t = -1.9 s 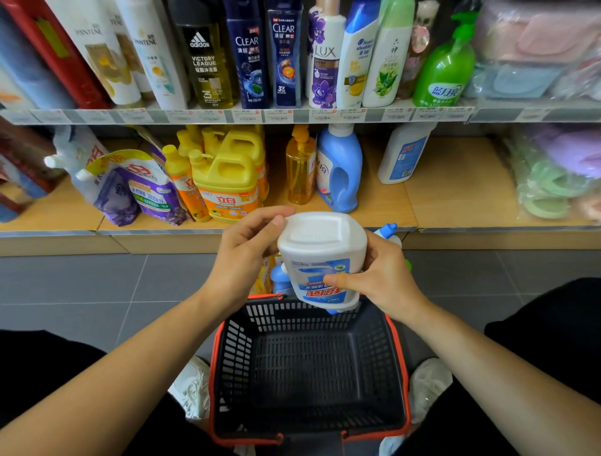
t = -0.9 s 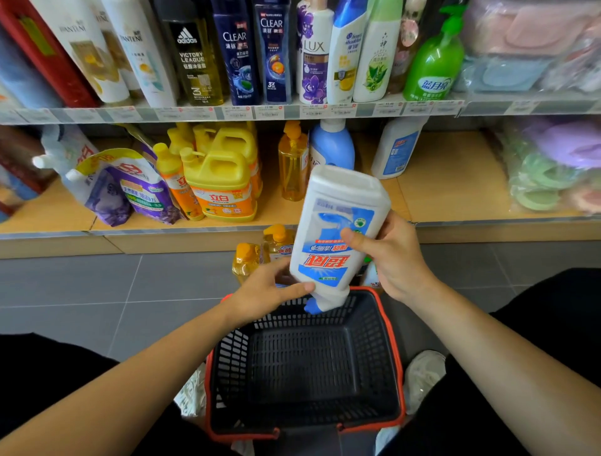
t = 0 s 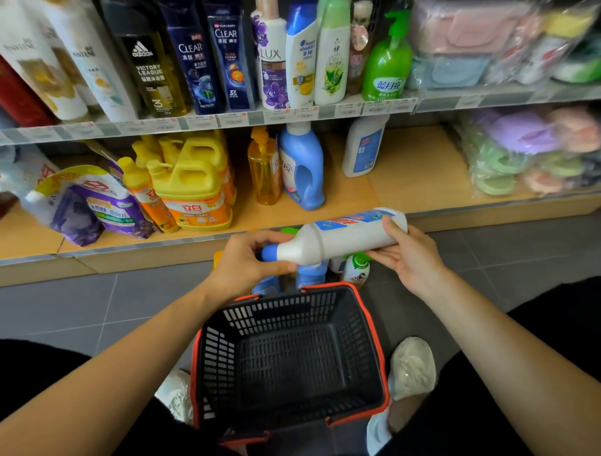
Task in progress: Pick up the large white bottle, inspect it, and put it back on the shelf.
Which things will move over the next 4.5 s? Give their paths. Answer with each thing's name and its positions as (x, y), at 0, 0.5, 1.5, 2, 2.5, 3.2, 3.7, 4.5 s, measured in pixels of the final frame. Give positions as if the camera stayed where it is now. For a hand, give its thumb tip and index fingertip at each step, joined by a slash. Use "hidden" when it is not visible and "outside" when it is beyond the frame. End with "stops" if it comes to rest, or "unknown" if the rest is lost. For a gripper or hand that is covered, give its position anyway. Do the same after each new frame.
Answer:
white cleaner bottle with blue cap: (340, 237) (327, 252) (305, 286) (301, 288) stops
white cleaner bottle with blue cap: (364, 144) (364, 144) (364, 144) (364, 144) (364, 144) (349, 147) (359, 168) (335, 228)
black shopping basket with red rim: (289, 363) (289, 363) (293, 377) stops
left hand: (293, 267)/(292, 237) (302, 234)/(298, 227) (309, 276)/(311, 268) (323, 224)/(314, 214) (326, 223)/(317, 219) (326, 223)/(317, 219) (327, 227)/(318, 221) (318, 187)/(310, 174)
right hand: (382, 219)/(381, 224) (359, 246)/(356, 270) (349, 305)/(347, 300) (359, 208)/(359, 206) (353, 166)/(373, 157) (336, 170)/(352, 160) (359, 197)/(370, 182) (360, 264)/(350, 234)

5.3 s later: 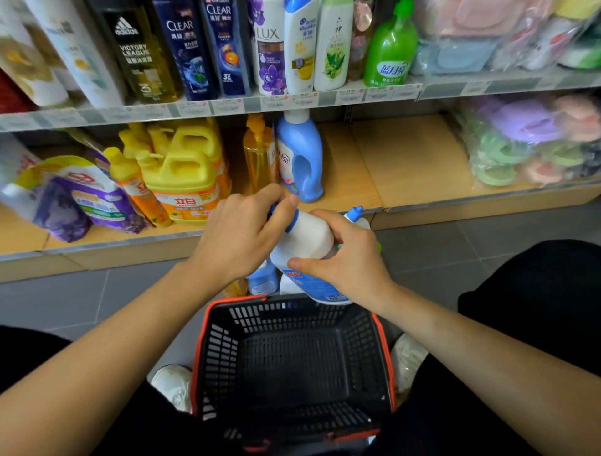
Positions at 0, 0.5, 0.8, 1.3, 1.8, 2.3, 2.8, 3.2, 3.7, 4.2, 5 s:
white cleaner bottle with blue cap: (309, 256) (314, 281) (330, 276) (346, 252) (354, 227) (340, 232) (333, 246) (323, 244) (326, 237) (330, 225) (324, 237)
left hand: (294, 196)/(277, 219) (317, 218)/(302, 213) (302, 198)/(298, 220) (315, 230)/(325, 212) (330, 289)/(326, 252) (312, 264)/(306, 221) (327, 265)/(331, 219) (298, 207)/(311, 202) (303, 231)/(318, 212) (295, 216)/(293, 185) (295, 215)/(308, 187)
right hand: (289, 263)/(306, 218) (310, 282)/(302, 238) (306, 274)/(306, 227) (343, 229)/(345, 202) (382, 181)/(375, 175) (343, 235)/(353, 177) (334, 278)/(333, 240) (325, 271)/(323, 230) (323, 263)/(328, 224) (333, 244)/(336, 208) (327, 251)/(327, 220)

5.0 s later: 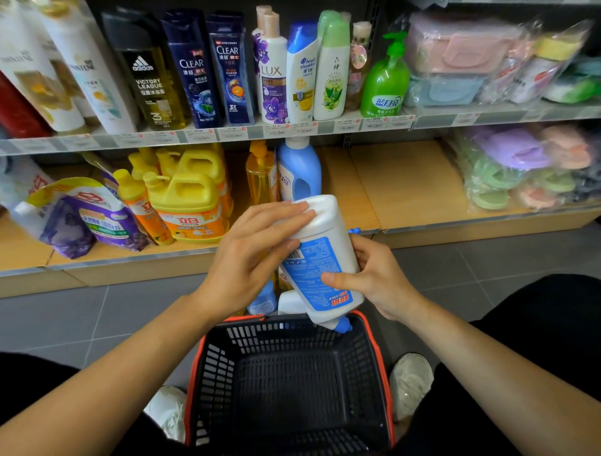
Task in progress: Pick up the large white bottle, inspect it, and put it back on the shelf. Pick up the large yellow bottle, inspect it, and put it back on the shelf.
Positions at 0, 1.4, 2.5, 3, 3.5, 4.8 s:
white cleaner bottle with blue cap: (319, 260) (316, 252) (339, 305) (350, 304) (356, 301) (356, 301)
large yellow detergent jug: (187, 207) (187, 207) (187, 207) (187, 207) (187, 207) (233, 221)
left hand: (292, 238)/(305, 212) (284, 250)/(276, 231) (309, 305)/(310, 286) (299, 294)/(299, 278) (204, 211)/(198, 186) (209, 169)/(221, 162)
right hand: (323, 273)/(324, 243) (353, 264)/(352, 258) (348, 321)/(342, 290) (363, 301)/(360, 286) (296, 278)/(295, 264) (238, 177)/(243, 175)

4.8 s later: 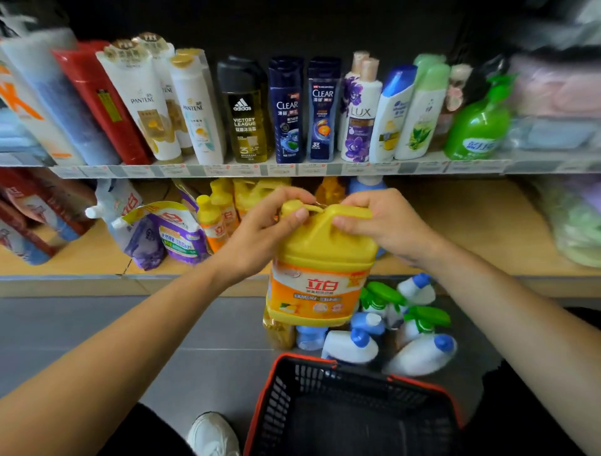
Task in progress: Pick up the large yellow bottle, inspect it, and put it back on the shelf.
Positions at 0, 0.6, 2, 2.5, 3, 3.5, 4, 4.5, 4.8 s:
large yellow detergent jug: (320, 266) (404, 312) (378, 300) (378, 292) (374, 298) (363, 273) (339, 238) (351, 242) (347, 250)
left hand: (303, 212)/(312, 205) (385, 284)/(381, 260) (363, 264)/(354, 263) (339, 246)/(348, 226) (352, 242)/(361, 235) (347, 295)/(339, 254) (324, 243)/(325, 237) (325, 297)/(311, 214) (327, 263)/(318, 236)
right hand: (330, 222)/(332, 218) (416, 281)/(415, 267) (373, 274)/(375, 260) (390, 259)/(388, 245) (399, 249)/(397, 240) (403, 217)/(398, 215) (381, 268)/(387, 210) (405, 284)/(389, 219) (391, 283)/(376, 247)

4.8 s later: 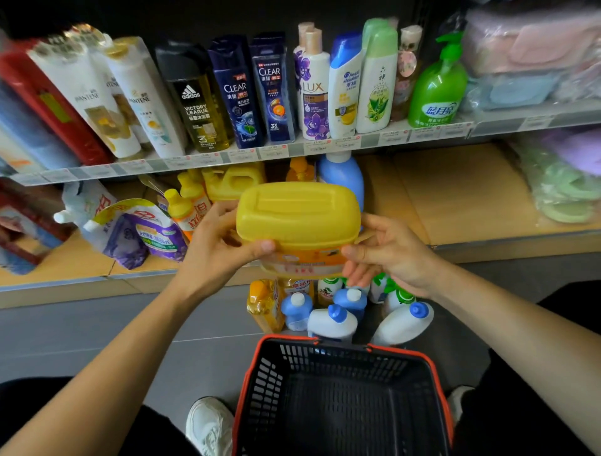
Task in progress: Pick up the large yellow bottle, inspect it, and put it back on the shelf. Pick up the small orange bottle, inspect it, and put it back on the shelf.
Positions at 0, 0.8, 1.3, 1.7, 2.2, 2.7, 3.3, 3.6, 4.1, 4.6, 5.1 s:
large yellow detergent jug: (300, 228) (314, 249) (323, 264) (315, 262) (304, 257) (298, 263) (305, 251) (300, 235) (264, 216) (193, 240) (191, 310)
left hand: (272, 242)/(270, 218) (301, 249)/(284, 200) (315, 261)/(326, 234) (301, 263)/(294, 231) (271, 246)/(259, 224) (234, 231)/(251, 223) (263, 290)/(280, 284) (283, 297)/(286, 292) (235, 267)/(253, 280) (166, 236)/(181, 250) (195, 294)/(198, 303)
right hand: (343, 256)/(333, 223) (326, 273)/(333, 215) (313, 286)/(318, 225) (320, 283)/(327, 225) (316, 275)/(320, 221) (307, 274)/(311, 224) (319, 236)/(323, 216) (318, 218)/(319, 205) (288, 215)/(290, 201) (263, 277)/(264, 271) (208, 253)/(208, 227)

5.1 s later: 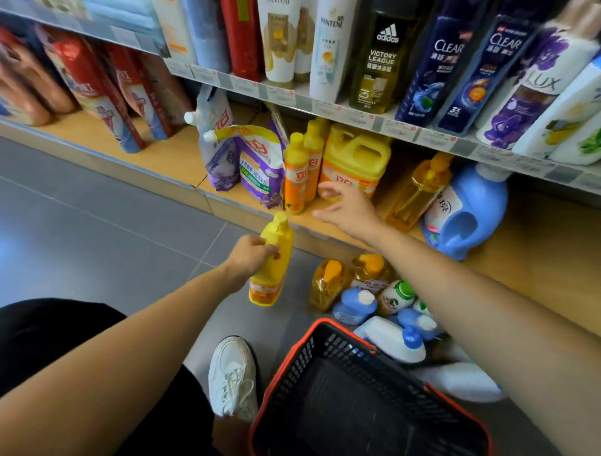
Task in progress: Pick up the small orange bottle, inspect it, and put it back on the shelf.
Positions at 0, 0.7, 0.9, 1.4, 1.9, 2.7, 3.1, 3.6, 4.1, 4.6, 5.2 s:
large yellow detergent jug: (270, 261) (275, 273) (281, 275) stops
small orange dish soap bottle: (296, 175) (283, 172) (297, 174) hidden hidden hidden hidden hidden hidden hidden hidden
left hand: (279, 247)/(279, 258) (271, 264)/(266, 255) (291, 241)/(271, 215) (406, 309)/(386, 266) (444, 399)/(453, 369) (457, 392)/(451, 349) (459, 373)/(430, 324) (449, 365)/(423, 323) (446, 311)/(427, 292) (402, 246)/(392, 247) (424, 291)/(425, 298)
right hand: (311, 216)/(319, 188) (299, 166)/(305, 154) (319, 164)/(328, 154) (413, 235)/(426, 231) (480, 310)/(479, 297) (509, 317)/(517, 288) (498, 298)/(499, 270) (522, 288)/(498, 275) (438, 333)/(433, 303) (412, 359)/(429, 321) (460, 337)/(480, 291)

